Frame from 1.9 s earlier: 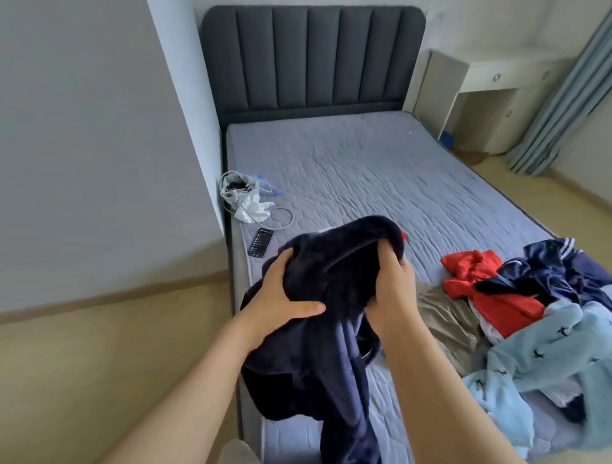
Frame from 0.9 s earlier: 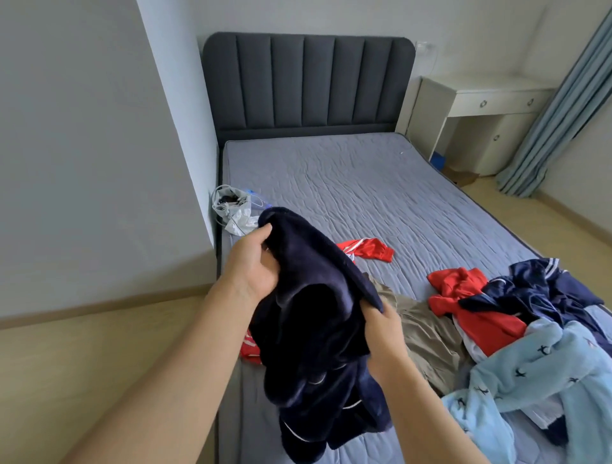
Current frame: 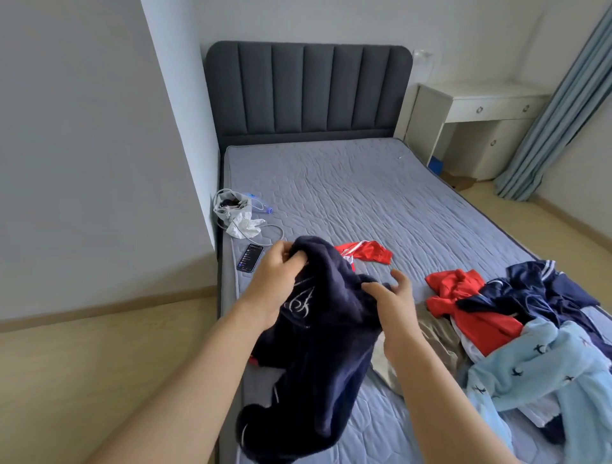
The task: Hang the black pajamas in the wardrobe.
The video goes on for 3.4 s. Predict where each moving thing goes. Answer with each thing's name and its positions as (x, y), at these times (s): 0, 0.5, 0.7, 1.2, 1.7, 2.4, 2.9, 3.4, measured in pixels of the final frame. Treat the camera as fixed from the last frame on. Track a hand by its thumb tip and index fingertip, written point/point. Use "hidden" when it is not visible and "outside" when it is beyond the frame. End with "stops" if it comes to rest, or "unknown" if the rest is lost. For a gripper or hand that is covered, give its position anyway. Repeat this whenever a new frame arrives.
black pajama top: (316, 349) (296, 370) (299, 380) (304, 368) (304, 397) (295, 372) (194, 315) outside
left hand: (308, 250)/(308, 251) (313, 288)/(309, 278) (308, 296)/(314, 286) (268, 290)/(274, 297) (290, 318)/(289, 308) (219, 284)/(224, 278) (46, 233)/(16, 194) outside
right hand: (359, 284)/(379, 265) (320, 305)/(311, 286) (313, 306)/(315, 304) (338, 302)/(345, 305) (363, 392)/(365, 391) (337, 316)/(352, 318) (275, 252)/(278, 251) outside

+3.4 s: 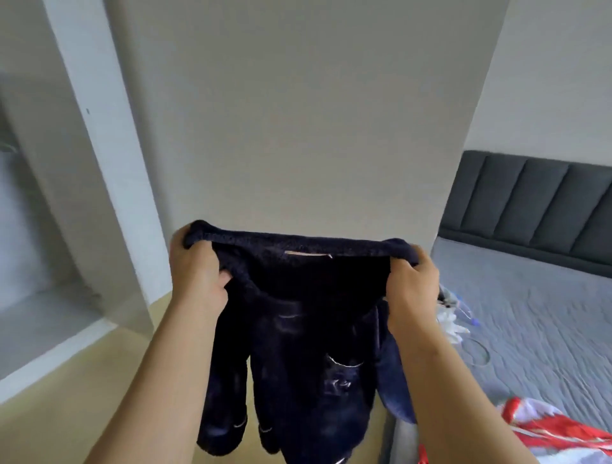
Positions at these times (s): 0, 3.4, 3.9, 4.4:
black pajama top: (306, 335) hidden outside outside
right hand: (393, 264)/(382, 246) outside outside outside

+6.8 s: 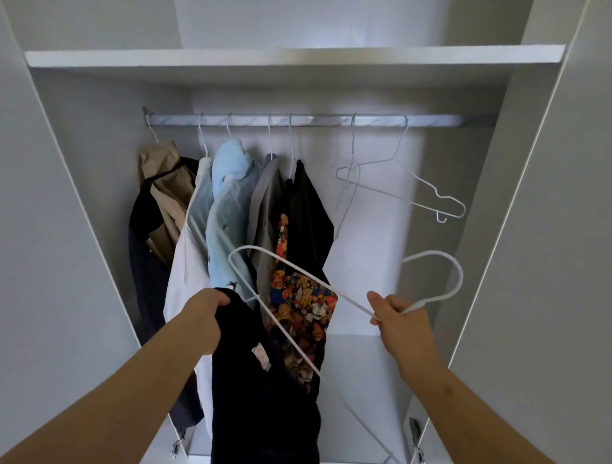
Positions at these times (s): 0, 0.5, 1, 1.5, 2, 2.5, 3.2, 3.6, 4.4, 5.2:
black pajama top: (260, 397) (258, 422) (284, 414) (284, 402) (275, 432) (232, 428) (227, 400) (255, 413) (297, 332) (299, 291)
white wire hanger: (344, 335) (343, 375) (326, 371) (340, 341) (334, 296) (296, 271) (221, 286) (263, 287) (322, 211) (299, 164)
left hand: (231, 304)/(234, 307) (241, 324)/(237, 324) (302, 323)/(304, 318) (322, 314)/(312, 294) (295, 282)/(284, 279) (245, 261)/(238, 263) (169, 285)/(166, 278) (220, 281)/(216, 276) (248, 202)/(243, 205) (259, 148)/(233, 173)
right hand: (371, 289)/(378, 320) (366, 336)/(384, 359) (326, 323)/(338, 350) (335, 277)/(345, 312) (304, 315)/(297, 308) (291, 386)/(294, 384) (363, 327)/(363, 329) (337, 301)/(336, 298) (387, 214)/(391, 205) (384, 176)/(392, 171)

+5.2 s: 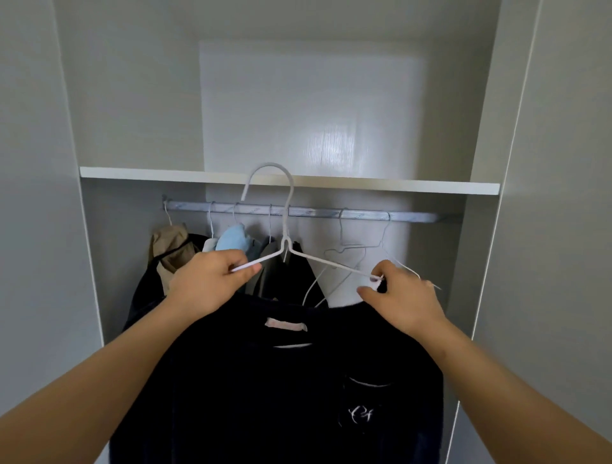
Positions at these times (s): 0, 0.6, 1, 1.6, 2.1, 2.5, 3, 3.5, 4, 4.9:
black pajama top: (282, 392) (280, 407) (289, 409) outside outside (392, 427) (355, 401) (326, 378) (310, 318) (313, 305)
white wire hanger: (289, 273) (302, 283) (311, 283) (371, 369) (387, 386) (400, 375) (384, 360) (342, 345) (312, 265) (315, 249)
black garment with colorful print: (292, 277) (292, 277) (292, 277) (292, 277) (292, 277) (292, 277) (292, 277) (253, 245) (213, 216) (243, 215)
left hand: (257, 259)/(234, 280) (272, 273)/(244, 291) (275, 254)/(255, 290) (313, 342)/(311, 342) (300, 325)/(306, 330) (320, 305)/(304, 290) (337, 293)/(343, 300) (311, 278)/(320, 277) (283, 254)/(290, 248) (285, 266)/(292, 264)
right hand: (360, 285)/(367, 279) (336, 266)/(356, 290) (384, 294)/(396, 310) (370, 368)/(385, 371) (379, 372)/(384, 384) (392, 374)/(397, 381) (385, 368)/(386, 370) (345, 355)/(345, 356) (319, 269)/(312, 266) (318, 249)/(316, 257)

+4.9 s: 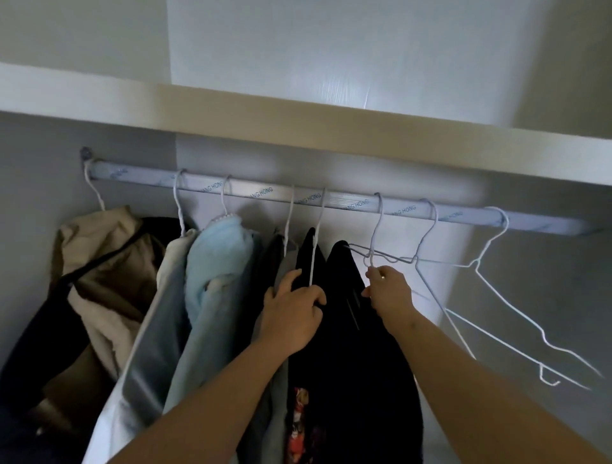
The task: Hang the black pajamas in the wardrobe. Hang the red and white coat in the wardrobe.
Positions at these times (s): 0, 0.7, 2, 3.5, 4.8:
black pajama top: (363, 373) outside hidden hidden hidden
black garment with colorful print: (304, 364) (300, 377) hidden hidden hidden
left hand: (316, 301)/(325, 294) (311, 400)/(320, 354) unknown
right hand: (372, 270)/(364, 279) (346, 403)/(351, 373) unknown

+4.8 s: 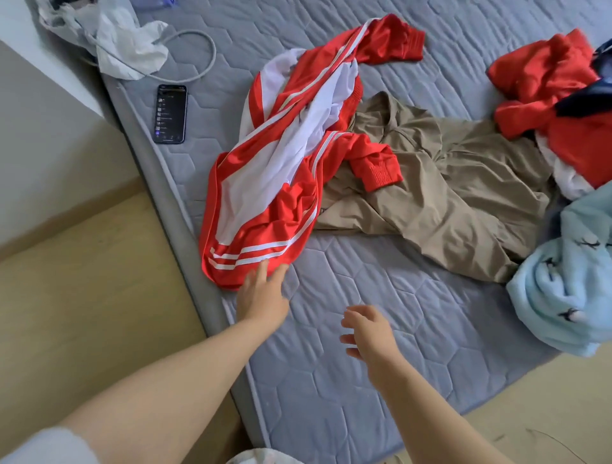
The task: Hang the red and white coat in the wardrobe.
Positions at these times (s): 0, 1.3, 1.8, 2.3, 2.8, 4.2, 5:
red and white coat: (287, 158) (248, 328) (349, 384) (365, 350) (327, 427) outside hidden

